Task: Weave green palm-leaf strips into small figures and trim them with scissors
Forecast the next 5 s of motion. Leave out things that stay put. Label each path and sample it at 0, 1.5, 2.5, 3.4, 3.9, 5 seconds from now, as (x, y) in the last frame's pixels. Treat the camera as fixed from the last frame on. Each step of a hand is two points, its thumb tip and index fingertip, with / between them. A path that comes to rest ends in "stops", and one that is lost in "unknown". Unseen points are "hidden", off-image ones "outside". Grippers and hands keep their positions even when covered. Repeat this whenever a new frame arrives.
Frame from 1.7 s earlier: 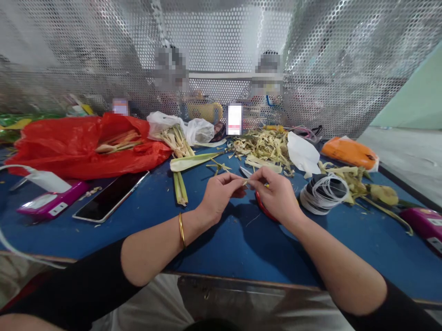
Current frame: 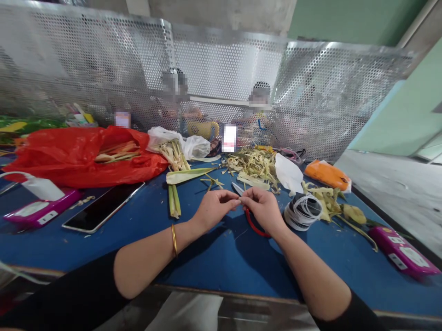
red and yellow scissors: (249, 211) (251, 195) (249, 204) (250, 205) (260, 194) (251, 201)
small pale leaf piece: (240, 200) (225, 181) (221, 177) (222, 181) (233, 189) (243, 202)
left hand: (242, 202)/(242, 201) (229, 180)/(229, 184) (223, 180)/(223, 184) (224, 181)/(225, 185) (237, 189)/(236, 191) (243, 201)/(245, 199)
right hand: (241, 198)/(242, 202) (244, 204)/(245, 188) (245, 213)/(242, 194) (242, 211)/(241, 209) (246, 196)/(252, 185) (238, 207)/(243, 194)

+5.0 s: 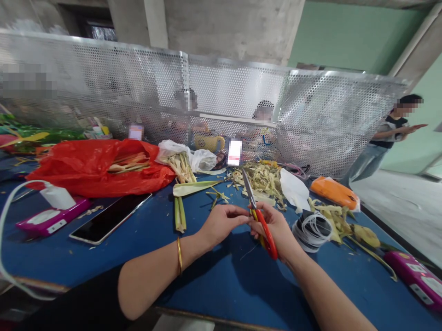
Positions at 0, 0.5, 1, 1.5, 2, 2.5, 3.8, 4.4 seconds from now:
red and yellow scissors: (258, 217) (256, 220) (257, 221) (256, 222) (255, 222) (258, 221) (248, 219) (248, 219)
small pale leaf piece: (250, 218) (248, 224) (248, 223) (234, 193) (234, 193) (233, 192) (239, 202) (248, 216)
left hand: (250, 217)/(251, 215) (248, 225)/(248, 225) (250, 224)/(245, 224) (235, 194)/(232, 196) (234, 195)/(231, 197) (235, 193)/(233, 196) (244, 201)/(240, 207) (251, 217)/(250, 223)
right hand: (245, 224)/(250, 210) (248, 225)/(248, 210) (246, 223)/(250, 208) (243, 224)/(248, 211) (245, 224)/(246, 217) (247, 218)/(249, 218) (278, 225)/(275, 216) (277, 220)/(273, 220)

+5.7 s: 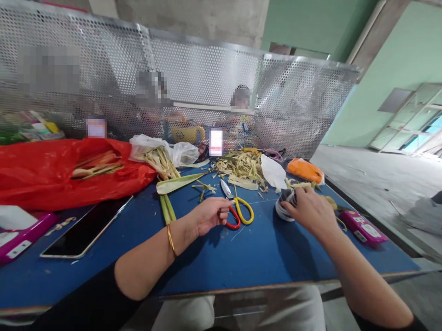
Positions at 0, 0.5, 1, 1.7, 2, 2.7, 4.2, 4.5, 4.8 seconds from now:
red and yellow scissors: (235, 205) (230, 204) (249, 220) (284, 238) (275, 226) (262, 235) stops
small pale leaf piece: (231, 202) (221, 190) (221, 188) (221, 191) (223, 192) (227, 197) (224, 199) (225, 191) (229, 188)
woven green palm-leaf figure: (204, 188) hidden hidden hidden hidden hidden (206, 186) (217, 193) (219, 187)
left hand: (236, 203)/(228, 205) (224, 191)/(219, 194) (223, 189)/(219, 192) (223, 192)/(219, 195) (225, 193)/(220, 195) (230, 196)/(223, 202) (207, 181)/(204, 193) (217, 185)/(215, 199) (215, 182)/(220, 181)
right hand: (284, 200)/(294, 196) (234, 218)/(237, 212) (256, 232)/(254, 214) (285, 226)/(274, 232) (267, 216)/(265, 220) (229, 197)/(228, 195) (227, 197)/(228, 201) (226, 198)/(226, 201) (230, 188)/(234, 192)

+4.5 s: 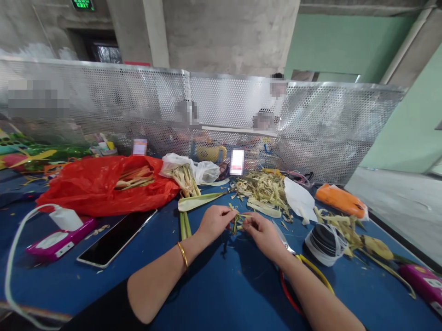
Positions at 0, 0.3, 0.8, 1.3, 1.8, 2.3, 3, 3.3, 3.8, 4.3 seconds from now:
woven green palm-leaf figure: (236, 219) (238, 213) (256, 212) (247, 235) (251, 236) (250, 238) (247, 225) (246, 227) (242, 221) (246, 227)
left hand: (237, 210)/(233, 225) (235, 206)/(240, 206) (244, 217)/(246, 205) (247, 218)/(251, 232) (251, 236)/(253, 240) (251, 239)/(257, 239) (247, 226)/(250, 222) (251, 228)/(252, 229) (243, 220)/(245, 220) (245, 234)/(250, 236)
right hand: (245, 226)/(245, 230) (250, 216)/(254, 221) (263, 207)/(263, 212) (250, 227)/(253, 232) (250, 228)/(252, 232) (248, 230)/(250, 234) (249, 221)/(252, 227) (249, 225)/(252, 230) (250, 228)/(242, 228) (248, 227)/(250, 232)

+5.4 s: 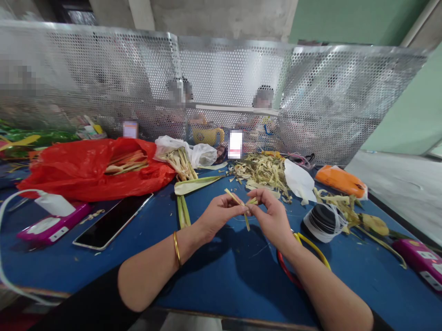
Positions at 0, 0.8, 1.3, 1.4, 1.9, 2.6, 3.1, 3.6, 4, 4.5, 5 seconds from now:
woven green palm-leaf figure: (244, 207) (244, 208) (242, 208) (240, 208) (240, 210) (218, 186) (229, 201) (230, 202) (231, 205) (232, 198) (238, 215)
left hand: (251, 208)/(246, 209) (250, 210)/(246, 205) (246, 210)/(247, 212) (245, 210)/(246, 211) (247, 208)/(246, 216) (221, 182)/(223, 188) (233, 200)/(237, 206) (234, 199)/(232, 207) (239, 205)/(235, 212) (235, 196)/(235, 202) (240, 215)/(238, 223)
right hand: (249, 204)/(249, 196) (246, 205)/(250, 200) (249, 206)/(245, 201) (248, 206)/(242, 205) (247, 207)/(244, 213) (231, 215)/(232, 212) (239, 196)/(242, 200) (244, 201)/(246, 207) (245, 198)/(245, 204) (237, 200)/(244, 207) (239, 202)/(244, 206)

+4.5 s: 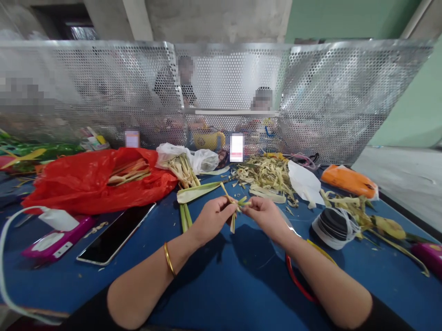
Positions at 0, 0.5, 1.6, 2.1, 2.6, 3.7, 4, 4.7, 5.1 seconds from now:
woven green palm-leaf figure: (236, 206) (243, 224) (237, 220) (230, 203) (238, 212) (231, 209) (241, 222) (237, 222) (237, 212)
left hand: (239, 204)/(239, 210) (245, 224)/(243, 232) (244, 223)/(240, 220) (233, 204)/(230, 203) (244, 211)/(238, 210) (238, 215)/(237, 214) (247, 225)/(241, 219) (238, 229)/(238, 230) (244, 213)/(243, 212)
right hand: (242, 208)/(248, 214) (244, 210)/(249, 215) (243, 209)/(246, 217) (239, 211)/(243, 221) (239, 209)/(243, 216) (244, 212)/(242, 220) (242, 212)/(250, 217) (243, 213)/(244, 223) (238, 212)/(244, 217)

